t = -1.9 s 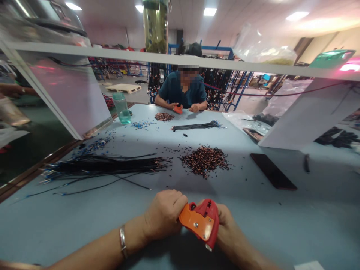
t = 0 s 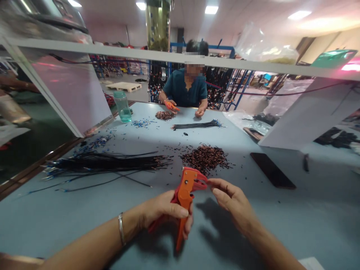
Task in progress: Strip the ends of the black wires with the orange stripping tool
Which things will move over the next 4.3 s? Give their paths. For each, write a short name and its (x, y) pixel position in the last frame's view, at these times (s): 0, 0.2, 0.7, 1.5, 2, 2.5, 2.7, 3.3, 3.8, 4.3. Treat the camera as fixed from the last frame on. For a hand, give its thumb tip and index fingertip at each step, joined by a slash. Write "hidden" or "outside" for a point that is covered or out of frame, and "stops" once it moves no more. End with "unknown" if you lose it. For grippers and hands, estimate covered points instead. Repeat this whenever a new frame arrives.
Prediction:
orange and red wire stripper: (184, 195) (190, 207) (195, 205) (185, 187) (188, 193) (198, 204) (198, 203) (188, 195) (187, 191) (189, 196)
short black wire: (207, 182) (208, 183) (209, 183) (211, 185) (211, 186) (210, 187) (210, 187) (214, 188) (207, 192) (214, 184)
left hand: (186, 216)/(191, 215) (189, 222)/(195, 228) (186, 214)/(206, 222) (189, 213)/(196, 198) (184, 205)/(190, 191) (181, 202)/(190, 187) (180, 201)/(189, 186) (187, 211)/(192, 196) (193, 218)/(199, 201) (190, 224)/(200, 210)
right hand: (211, 188)/(205, 184) (208, 196)/(200, 193) (211, 192)/(204, 190) (210, 188)/(205, 190) (214, 190)/(211, 195) (213, 189)/(209, 195) (212, 193)/(208, 197) (216, 189)/(212, 190) (211, 195)/(208, 199) (220, 187)/(214, 188)

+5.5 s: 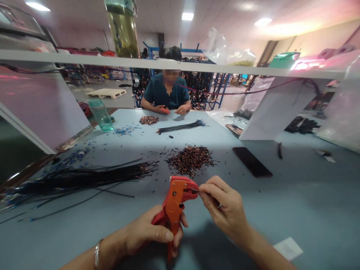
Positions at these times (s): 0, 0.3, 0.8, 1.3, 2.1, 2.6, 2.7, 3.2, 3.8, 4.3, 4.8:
orange and red wire stripper: (173, 208) (173, 208) (172, 208) (172, 207) (173, 207) (165, 193) (166, 193) (167, 196) (190, 216) stops
short black wire: (197, 191) (197, 192) (197, 192) (197, 191) (198, 193) (198, 186) (196, 187) (193, 192) (197, 200) stops
left hand: (174, 240)/(185, 226) (174, 240)/(184, 228) (177, 236)/(177, 233) (177, 233)/(173, 236) (181, 235)/(173, 235) (171, 217)/(170, 215) (171, 218)/(174, 211) (176, 217)/(174, 210) (172, 219)/(178, 205) (170, 217)/(178, 204) (168, 217)/(175, 210)
right hand: (203, 191)/(197, 196) (204, 191)/(198, 197) (204, 192)/(198, 198) (203, 191)/(198, 197) (204, 194)/(198, 199) (203, 188)/(199, 191) (202, 189)/(197, 191) (196, 192)/(197, 199) (188, 209)/(195, 215) (188, 212)/(192, 214) (187, 214)/(191, 215)

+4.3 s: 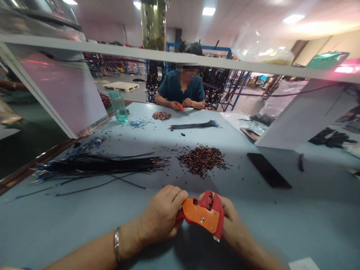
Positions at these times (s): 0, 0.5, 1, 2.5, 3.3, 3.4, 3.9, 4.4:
orange and red wire stripper: (200, 214) (199, 213) (199, 213) (172, 177) (169, 176) (171, 178) (182, 191) (187, 204)
short black wire: (210, 200) (210, 199) (209, 199) (205, 191) (201, 197) (201, 199) (213, 186) (211, 191)
left hand: (180, 212)/(189, 201) (177, 212)/(185, 206) (179, 211)/(184, 208) (179, 196)/(181, 189) (165, 194)/(182, 191) (168, 194)/(183, 190) (178, 217)/(191, 209) (183, 235)/(198, 226)
right hand: (199, 210)/(203, 213) (199, 213)/(203, 213) (197, 213)/(202, 215) (207, 191)/(205, 196) (207, 192)/(201, 197) (207, 194)/(201, 198) (215, 187)/(214, 192) (215, 192)/(211, 197)

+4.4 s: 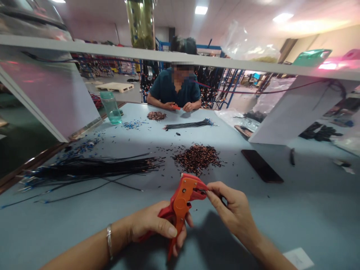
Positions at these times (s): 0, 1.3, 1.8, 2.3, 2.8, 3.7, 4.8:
orange and red wire stripper: (181, 204) (179, 205) (179, 205) (180, 206) (180, 202) (176, 195) (193, 214)
short black wire: (205, 190) (205, 193) (207, 195) (208, 195) (206, 193) (201, 189) (203, 199)
left hand: (177, 236)/(193, 225) (181, 233)/(178, 234) (182, 236)/(178, 235) (185, 236)/(178, 235) (185, 230)/(176, 230) (175, 206)/(174, 201) (173, 211)/(181, 200)
right hand: (209, 191)/(205, 196) (209, 193)/(204, 200) (211, 194)/(206, 201) (212, 195)/(207, 203) (210, 194)/(205, 201) (203, 191)/(203, 197) (192, 209)/(195, 214)

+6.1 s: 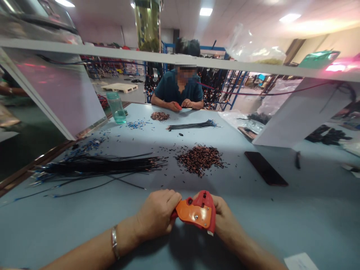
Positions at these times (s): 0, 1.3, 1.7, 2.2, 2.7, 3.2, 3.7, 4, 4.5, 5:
orange and red wire stripper: (193, 213) (168, 176) (167, 176) (168, 177) (176, 190) (187, 203) (192, 209) (192, 208) (176, 189) (181, 200)
short black wire: hidden (197, 210) (202, 190) (200, 189) (206, 188) (206, 186) (203, 191) (203, 191) (209, 189) (208, 191)
left hand: (173, 209)/(178, 208) (175, 200)/(176, 191) (174, 199)/(177, 191) (175, 200)/(177, 192) (180, 219)/(183, 207) (174, 204)/(180, 193) (173, 207)/(183, 196) (173, 207)/(182, 195) (182, 214)/(183, 207) (174, 230)/(188, 226)
right hand: (192, 212)/(197, 217) (203, 204)/(201, 214) (205, 192)/(205, 196) (205, 189)/(205, 194) (210, 186)/(210, 193) (208, 187)/(207, 192) (206, 194)/(203, 200) (206, 194)/(203, 201) (212, 189)/(210, 192) (213, 191)/(210, 195)

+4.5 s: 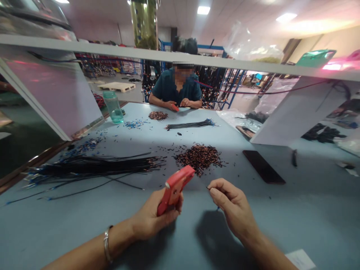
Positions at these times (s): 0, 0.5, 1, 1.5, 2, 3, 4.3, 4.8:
orange and red wire stripper: (174, 190) (180, 201) (180, 201) (180, 199) (180, 199) (180, 202) stops
short black wire: (208, 188) (206, 191) (206, 191) (208, 193) (204, 198) (205, 191) stops
left hand: (181, 214)/(182, 207) (172, 231)/(187, 227) (173, 230)/(187, 225) (173, 228)/(187, 223) (172, 228)/(187, 223) (178, 235)/(181, 231) stops
right hand: (211, 188)/(209, 191) (212, 191)/(209, 195) (212, 192)/(210, 200) (215, 195)/(216, 203) (208, 197)/(210, 208) (210, 192)/(209, 200) stops

